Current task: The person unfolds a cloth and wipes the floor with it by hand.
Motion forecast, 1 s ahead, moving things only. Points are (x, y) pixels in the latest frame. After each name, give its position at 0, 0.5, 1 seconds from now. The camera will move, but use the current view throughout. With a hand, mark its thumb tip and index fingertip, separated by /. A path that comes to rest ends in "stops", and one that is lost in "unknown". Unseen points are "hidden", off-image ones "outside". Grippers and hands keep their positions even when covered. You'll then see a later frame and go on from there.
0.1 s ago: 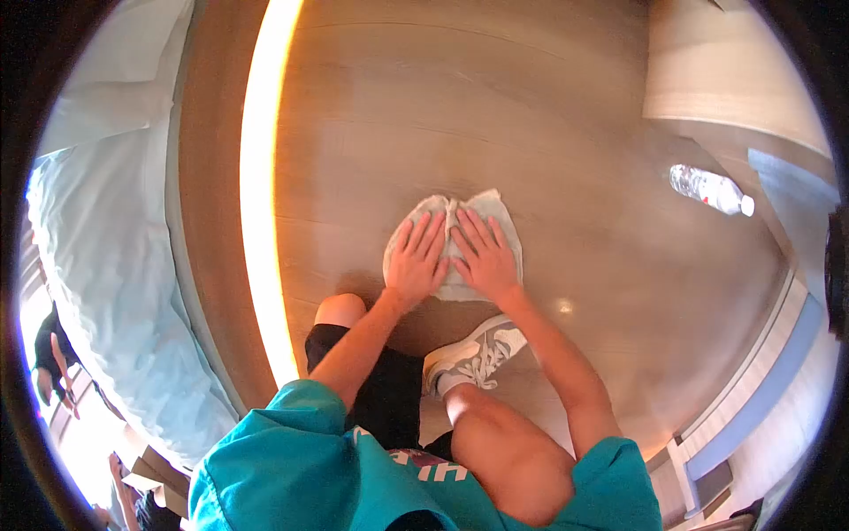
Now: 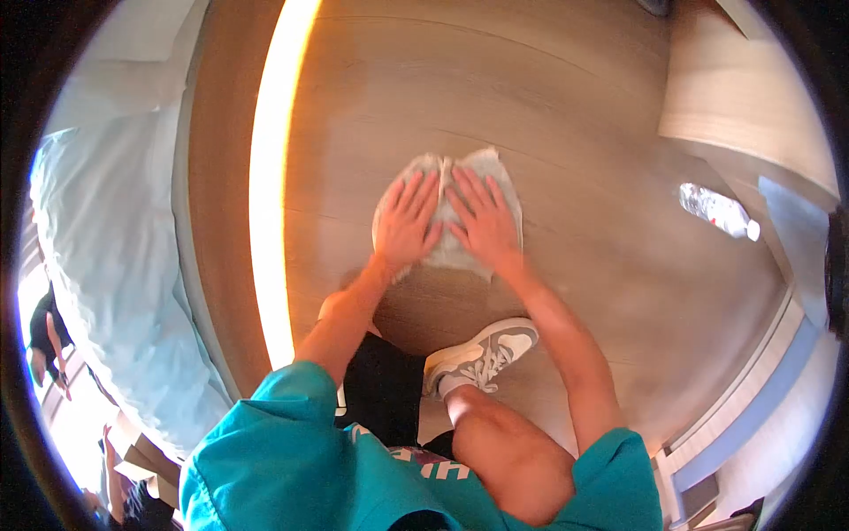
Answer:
light gray cloth: (447, 212) (403, 114) (450, 229)
left hand: (439, 222)/(437, 183) (392, 116)/(379, 76) (426, 243)/(432, 234)
right hand: (448, 224)/(449, 188) (402, 127)/(405, 87) (473, 248)/(467, 233)

